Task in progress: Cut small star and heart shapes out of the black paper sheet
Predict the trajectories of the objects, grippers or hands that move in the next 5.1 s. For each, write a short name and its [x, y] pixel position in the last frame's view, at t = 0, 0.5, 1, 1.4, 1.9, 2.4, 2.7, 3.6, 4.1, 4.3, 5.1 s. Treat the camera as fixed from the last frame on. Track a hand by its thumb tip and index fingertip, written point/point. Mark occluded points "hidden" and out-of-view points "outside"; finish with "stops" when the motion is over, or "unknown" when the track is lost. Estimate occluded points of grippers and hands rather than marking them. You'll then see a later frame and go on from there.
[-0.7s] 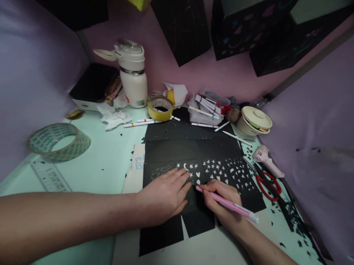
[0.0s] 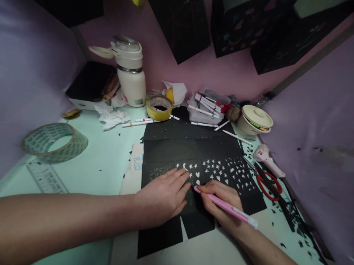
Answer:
pink craft knife pen: [226, 206] [226, 208] [225, 208] [243, 192] [226, 217] [221, 216] [219, 220] [214, 228] [216, 227] [220, 225] [221, 222]
black paper sheet with star and heart cutouts: [198, 185] [199, 185] [198, 185] [197, 186] [193, 192] [192, 191] stops
right hand: [203, 194]/[197, 193] [204, 195]/[197, 193] [203, 196]/[195, 191] [219, 180]/[214, 180] [204, 197]/[203, 199] [200, 197]/[199, 196] [198, 197]/[197, 198] [196, 199]/[193, 204] [198, 199]/[196, 207] [200, 197]/[197, 203] [200, 195]/[198, 201]

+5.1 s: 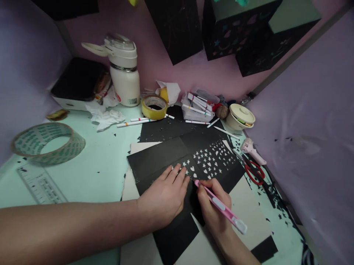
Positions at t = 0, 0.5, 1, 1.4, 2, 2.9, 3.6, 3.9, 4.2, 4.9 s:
pink craft knife pen: [221, 206] [216, 206] [214, 212] [215, 210] [218, 208] [216, 210] [224, 188] [222, 191] [221, 192] [218, 206]
right hand: [200, 185]/[199, 191] [197, 186]/[197, 192] [196, 190]/[197, 198] [196, 188]/[196, 193] [198, 187]/[198, 192] [197, 189]/[196, 196] [203, 179]/[204, 183] [201, 181]/[201, 185] [200, 182]/[200, 185] [198, 186]/[198, 192]

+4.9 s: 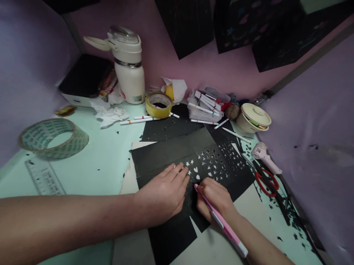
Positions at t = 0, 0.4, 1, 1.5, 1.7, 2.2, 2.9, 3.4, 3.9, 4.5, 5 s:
pink craft knife pen: [221, 219] [218, 219] [217, 219] [221, 218] [226, 211] [235, 204] [198, 202] [200, 197] [244, 218] [229, 214] [226, 214]
left hand: [185, 194]/[190, 178] [185, 195]/[190, 178] [185, 195]/[189, 178] [185, 195]/[190, 179] [185, 196]/[189, 179] [198, 220]/[201, 216] [208, 221]/[204, 219] [207, 207]/[197, 220] [196, 257]/[201, 235] [196, 258]/[201, 219] [195, 256]/[200, 219]
right hand: [199, 193]/[199, 200] [198, 191]/[196, 197] [198, 191]/[195, 196] [200, 191]/[198, 199] [203, 191]/[202, 192] [209, 188]/[210, 177] [195, 206]/[209, 171] [200, 202]/[212, 178] [217, 190]/[214, 186] [202, 194]/[204, 197] [200, 195]/[200, 198]

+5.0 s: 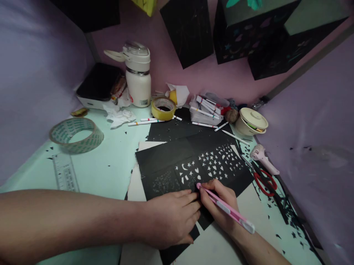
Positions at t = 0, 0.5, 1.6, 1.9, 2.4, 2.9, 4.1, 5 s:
pink craft knife pen: [226, 208] [219, 214] [229, 208] [229, 205] [230, 202] [226, 195] [225, 188] [223, 187]
left hand: [198, 244]/[202, 213] [197, 245]/[201, 212] [198, 240]/[201, 210] [199, 239]/[202, 210] [197, 238]/[203, 211] [197, 236]/[203, 212] stops
right hand: [201, 190]/[202, 193] [199, 192]/[197, 195] [203, 190]/[204, 192] [204, 189]/[205, 192] [206, 187]/[206, 188] [205, 185]/[202, 185] [203, 181]/[204, 187] [202, 180]/[203, 186]

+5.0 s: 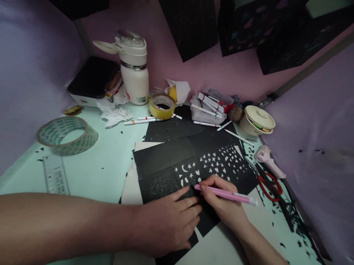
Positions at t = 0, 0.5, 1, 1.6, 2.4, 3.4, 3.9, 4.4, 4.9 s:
pink craft knife pen: [225, 194] [227, 195] [226, 196] [228, 196] [226, 197] [229, 204] [226, 210] [225, 218] [228, 204]
right hand: [202, 186]/[203, 192] [203, 186]/[204, 193] [202, 187]/[202, 193] [203, 186]/[204, 192] [202, 187]/[203, 194] [204, 189]/[204, 194] [201, 192]/[201, 195] [201, 195]/[201, 199] [204, 189]/[201, 187]

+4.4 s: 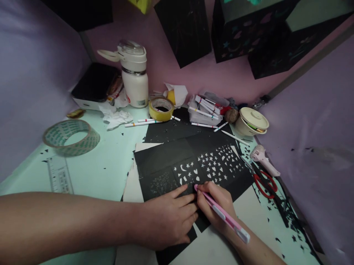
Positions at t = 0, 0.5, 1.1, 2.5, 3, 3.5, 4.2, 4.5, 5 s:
pink craft knife pen: [221, 213] [224, 199] [224, 194] [222, 178] [221, 180] [220, 178] stops
left hand: [193, 241]/[199, 216] [194, 241]/[200, 215] [193, 242]/[200, 216] [191, 254]/[194, 222] stops
right hand: [199, 192]/[199, 196] [202, 186]/[199, 185] [202, 183]/[203, 188] [204, 183]/[203, 183] [202, 184]/[202, 186] [202, 183]/[202, 185] [203, 181]/[206, 183] stops

